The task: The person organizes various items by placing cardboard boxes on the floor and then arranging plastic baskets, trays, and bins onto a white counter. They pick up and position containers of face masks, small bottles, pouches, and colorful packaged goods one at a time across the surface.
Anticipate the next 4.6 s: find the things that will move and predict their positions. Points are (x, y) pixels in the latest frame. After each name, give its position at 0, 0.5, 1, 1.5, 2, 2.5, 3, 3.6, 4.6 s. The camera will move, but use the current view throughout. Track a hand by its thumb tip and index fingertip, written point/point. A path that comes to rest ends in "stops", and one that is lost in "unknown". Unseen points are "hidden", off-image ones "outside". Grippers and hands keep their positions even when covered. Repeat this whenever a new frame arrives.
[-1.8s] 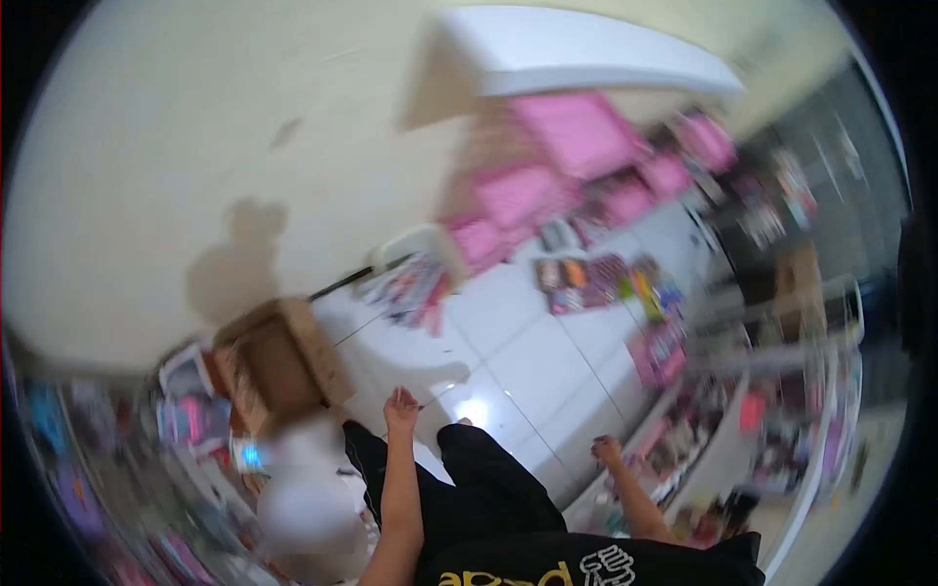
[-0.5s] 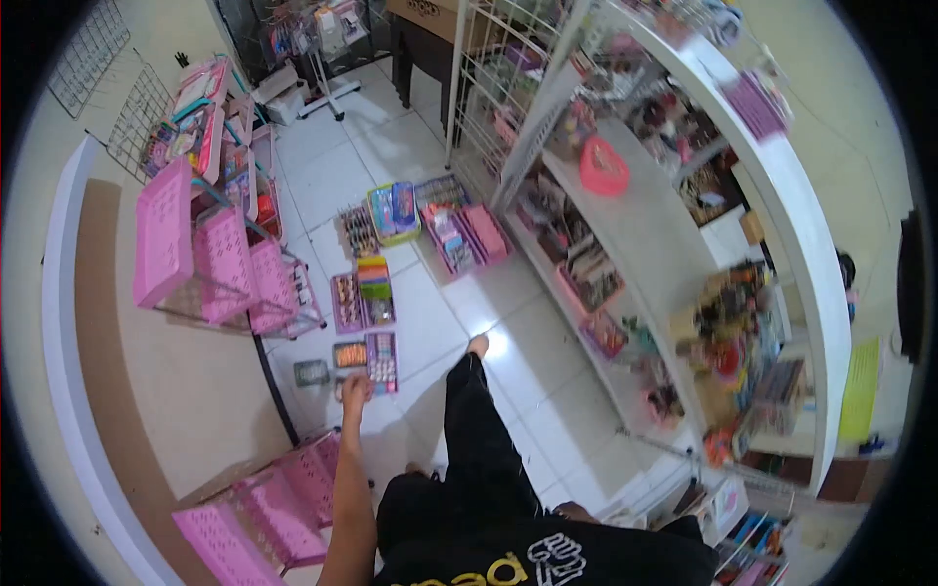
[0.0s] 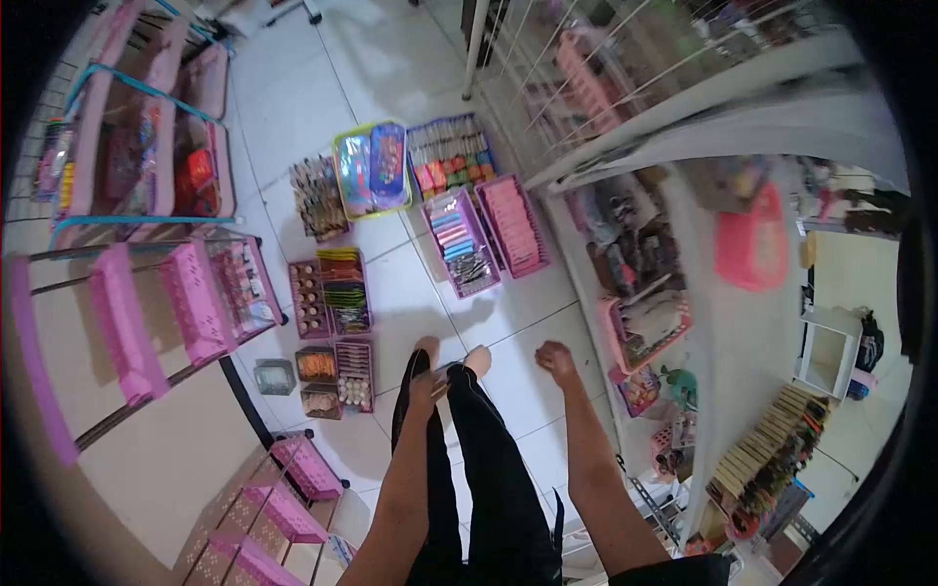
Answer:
purple basket of pastel and silver packaged items: (460, 242) (458, 239) (454, 236) (433, 242) (334, 404) outside hidden hidden hidden
purple basket of pink packets: (511, 226) (511, 225) (513, 233) (511, 254) (542, 430) hidden hidden hidden hidden
left hand: (431, 375)/(434, 375) (470, 294)/(460, 276) (452, 290)/(455, 281) (418, 308)/(418, 310) (322, 508)/(320, 459) unknown
right hand: (544, 346)/(540, 343) (522, 266)/(522, 261) (526, 279)/(527, 273) (529, 311)/(532, 301) (556, 511)/(567, 476) unknown

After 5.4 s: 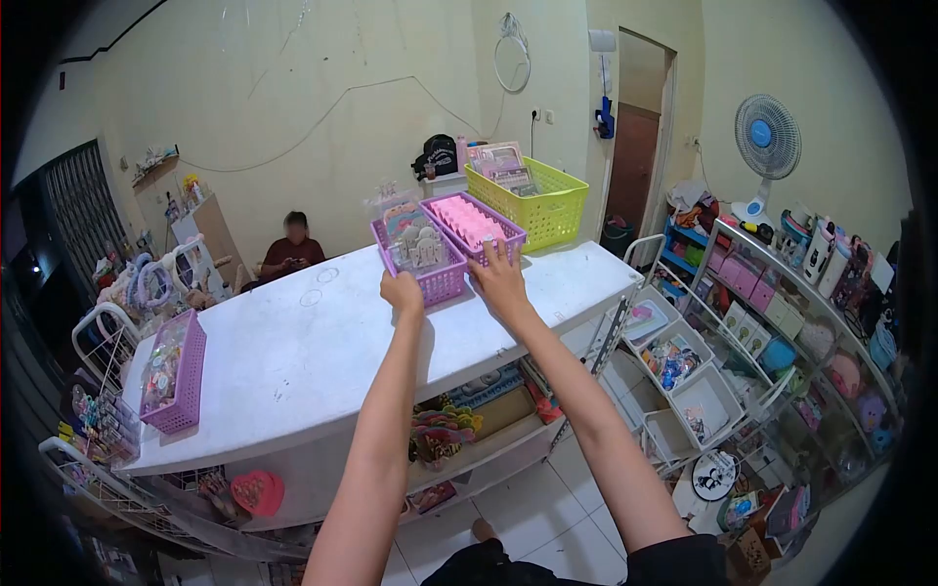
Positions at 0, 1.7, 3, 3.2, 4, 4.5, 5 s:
purple basket of pink packets: (473, 230) (448, 225) stops
large pink basket of pouches: (324, 585) (324, 585) (337, 584) outside outside (166, 570) (226, 414)
left hand: (397, 276)/(396, 269) outside outside outside outside unknown
right hand: (482, 275)/(467, 245) (510, 335)/(525, 309) (339, 558)/(334, 552) (352, 566)/(348, 562) outside (217, 558)/(221, 523) (297, 308)/(295, 306)

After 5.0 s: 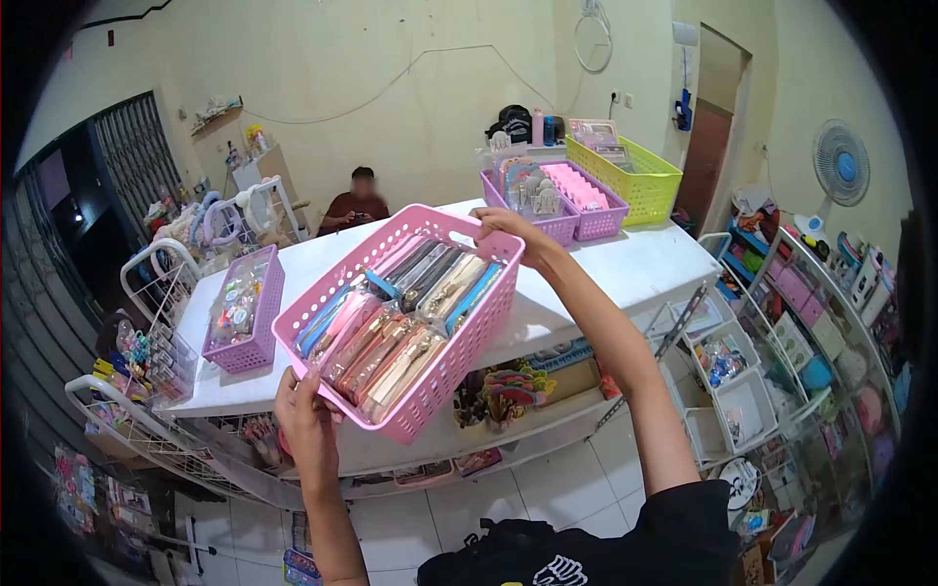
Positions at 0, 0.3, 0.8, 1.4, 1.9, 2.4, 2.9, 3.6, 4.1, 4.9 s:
large pink basket of pouches: (402, 318) (418, 272) (443, 236) (478, 277) (601, 269) (650, 231) stops
shallow purple basket of bagged colorful trinkets: (245, 308) (245, 308) (245, 308) (245, 308) (245, 308) (245, 308) (245, 308) (250, 300) (348, 255) (475, 211)
left hand: (313, 368)/(322, 364) (370, 305)/(374, 307) (440, 264)/(399, 261) (481, 344)/(425, 329) (551, 300)/(519, 249) (545, 273)/(551, 248) (229, 386)/(207, 383) (272, 342)/(211, 333) (353, 301)/(302, 278) (485, 253)/(450, 219)
right hand: (480, 232)/(475, 231) (479, 189)/(481, 175) (489, 266)/(486, 241) (558, 312)/(558, 289) (614, 338)/(618, 318) (622, 234)/(624, 229) (629, 231)/(636, 215) (288, 357)/(280, 308) (349, 304)/(361, 269) (508, 242)/(512, 220)

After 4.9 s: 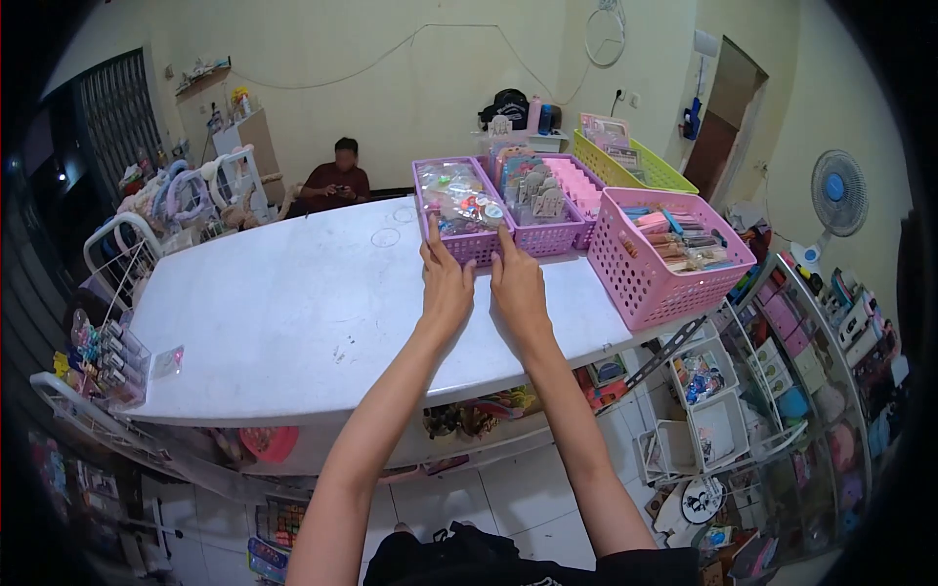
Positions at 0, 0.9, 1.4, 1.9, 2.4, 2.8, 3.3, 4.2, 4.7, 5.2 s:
purple basket of colorful face masks: hidden outside outside outside outside outside outside outside outside (218, 562)
left hand: (469, 265)/(429, 221) outside outside outside outside outside outside outside outside outside
right hand: (499, 256)/(506, 228) (402, 405)/(400, 379) (187, 552)/(178, 542) outside outside outside outside (347, 584)/(335, 581) outside outside/(275, 576)

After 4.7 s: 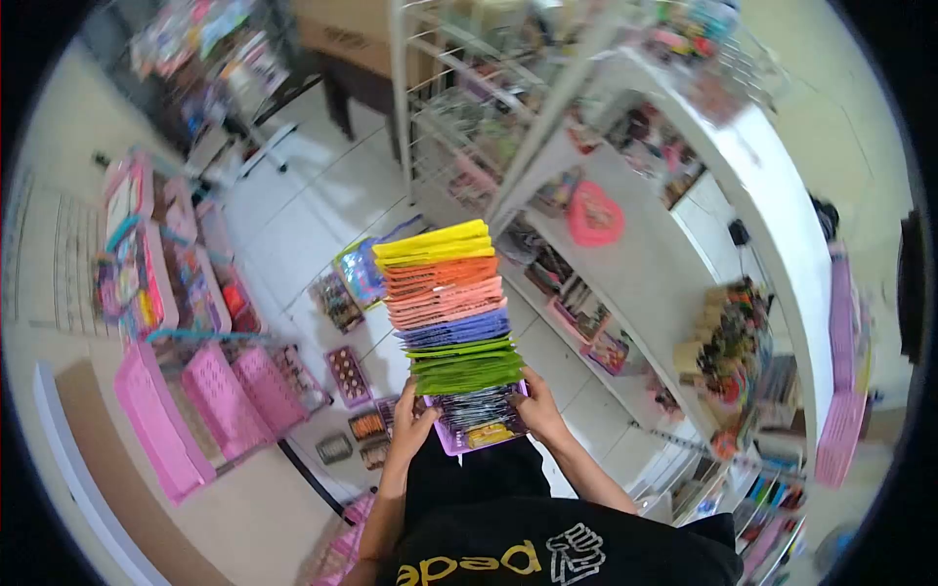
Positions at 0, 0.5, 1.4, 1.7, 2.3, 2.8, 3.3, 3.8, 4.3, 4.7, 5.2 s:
purple basket of colorful face masks: (451, 334) (679, 364) (829, 357) (838, 349) (843, 278) (841, 271) (841, 271) (841, 263) stops
left hand: (437, 412)/(431, 377) (612, 446)/(625, 397) (818, 379)/(819, 347) (805, 420)/(832, 355) (829, 322)/(841, 274) (830, 312)/(839, 269) (826, 311)/(838, 259) (554, 436)/(539, 423) (399, 518)/(385, 517) (427, 489)/(429, 490) (415, 457)/(414, 458)
right hand: (512, 396)/(507, 361) (665, 455)/(679, 409) (818, 421)/(823, 390) (831, 398)/(835, 381) (840, 353)/(855, 337) (840, 356)/(855, 337) (841, 356)/(857, 338) (754, 345)/(758, 334) (413, 422)/(402, 416) (404, 405)/(400, 401) (401, 398)/(394, 393)

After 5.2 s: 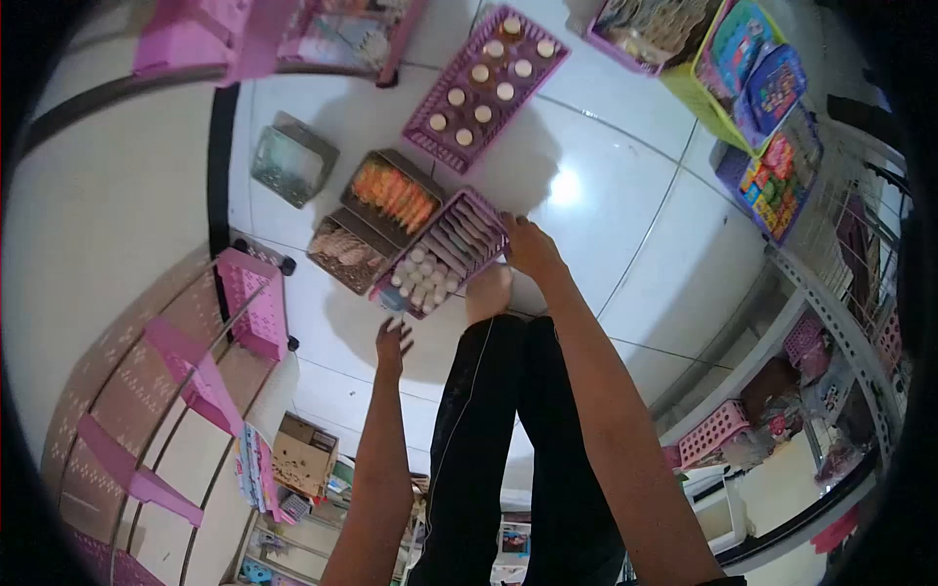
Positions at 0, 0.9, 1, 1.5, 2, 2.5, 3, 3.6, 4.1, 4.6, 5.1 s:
purple basket of small white bottles and puffs: (441, 255) (564, 386) (614, 473) hidden hidden hidden hidden hidden hidden hidden hidden
left hand: (398, 326)/(394, 317) (462, 456)/(463, 422) (471, 525)/(475, 488) outside unknown
right hand: (510, 245)/(508, 220) (675, 384)/(674, 359) (719, 469)/(725, 447) unknown

